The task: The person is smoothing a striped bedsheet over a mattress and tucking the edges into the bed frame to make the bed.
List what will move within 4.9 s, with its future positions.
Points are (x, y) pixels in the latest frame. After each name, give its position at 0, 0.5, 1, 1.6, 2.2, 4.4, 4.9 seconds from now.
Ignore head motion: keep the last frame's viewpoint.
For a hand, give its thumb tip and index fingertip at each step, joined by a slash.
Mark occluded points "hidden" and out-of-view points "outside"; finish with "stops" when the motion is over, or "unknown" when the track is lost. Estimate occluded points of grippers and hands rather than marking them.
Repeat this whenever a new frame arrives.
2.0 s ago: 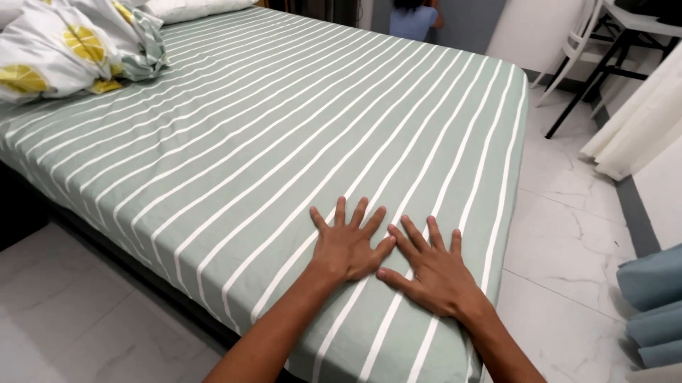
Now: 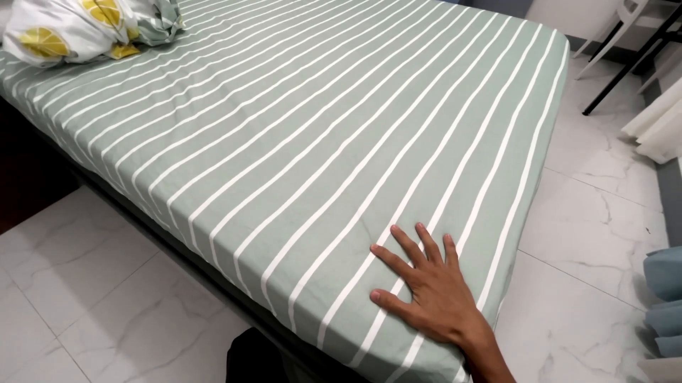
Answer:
green and white striped bedsheet: (325, 128) (320, 129) (312, 136) (320, 130) (347, 123) (289, 127) (295, 121)
right hand: (371, 295)/(371, 248) (376, 300)/(377, 248) (378, 299)/(380, 251) (368, 301)/(373, 248) (369, 300)/(379, 249) (360, 354)/(459, 372) unknown

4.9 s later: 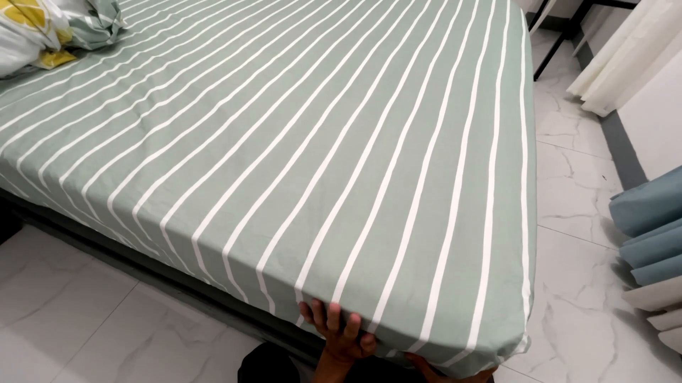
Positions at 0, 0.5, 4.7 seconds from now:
left hand: (367, 339)/(354, 315) (351, 334)/(315, 316) (265, 314)/(270, 320)

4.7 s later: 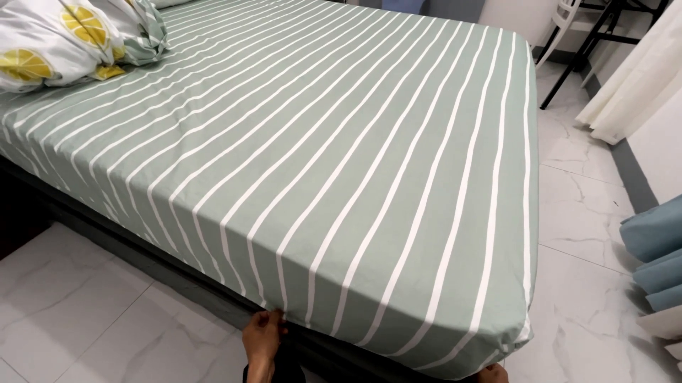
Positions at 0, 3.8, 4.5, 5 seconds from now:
green and white striped bedsheet: (314, 133) (329, 121) (310, 118) (308, 122)
left hand: (278, 310)/(282, 317) (249, 288)/(248, 293) (251, 287)/(257, 296) (274, 302)/(278, 306)

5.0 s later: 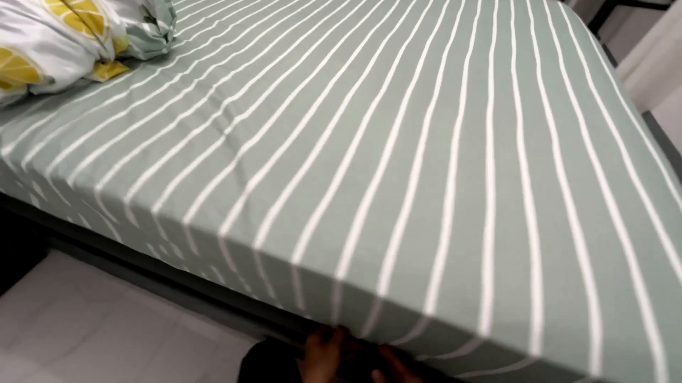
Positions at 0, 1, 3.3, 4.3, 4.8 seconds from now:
green and white striped bedsheet: (357, 117) (334, 114) (292, 93) (286, 86) (286, 78)
left hand: (343, 329)/(347, 332) (257, 288)/(254, 302) (204, 264)/(207, 267) (207, 260)/(209, 267) (185, 248)/(187, 257)
right hand: (373, 372)/(380, 347) (400, 341)/(398, 339) (371, 335)/(393, 354) (376, 328)/(376, 333) (335, 309)/(337, 305)

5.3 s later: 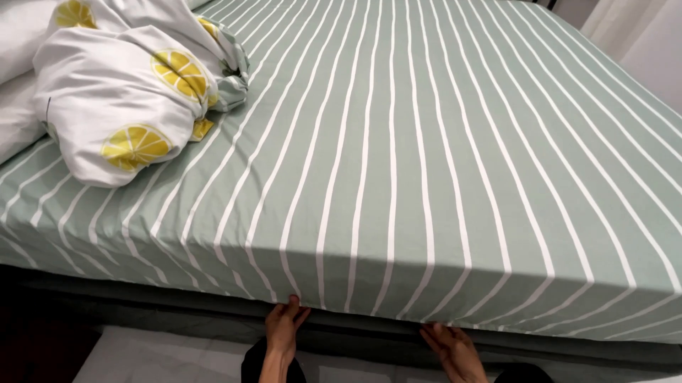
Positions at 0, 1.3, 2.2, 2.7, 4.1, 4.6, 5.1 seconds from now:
left hand: (294, 295)/(296, 308) (322, 306)/(324, 312) (265, 294)/(269, 299) (263, 277)/(242, 272) unknown
right hand: (438, 319)/(433, 318) (468, 323)/(471, 331) (519, 326)/(514, 337) (526, 314)/(533, 314) unknown

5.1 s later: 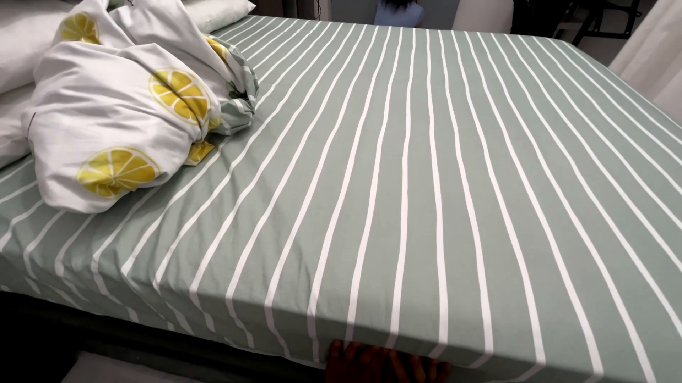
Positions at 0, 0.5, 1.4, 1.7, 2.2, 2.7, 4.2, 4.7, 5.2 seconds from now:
left hand: (388, 364)/(387, 346) (384, 358)/(387, 341) (376, 364)/(371, 358) (365, 376)/(367, 367) (365, 380)/(369, 370) (365, 377)/(368, 369) (368, 381)/(369, 369) outside/(381, 380) (449, 347)/(442, 343)
right hand: (399, 367)/(402, 353) (411, 345)/(407, 334) (394, 363)/(384, 344) (388, 366)/(382, 351) (377, 377)/(379, 363) outside/(381, 369) (455, 377)/(477, 374) (453, 342)/(495, 321) (456, 349)/(486, 334)

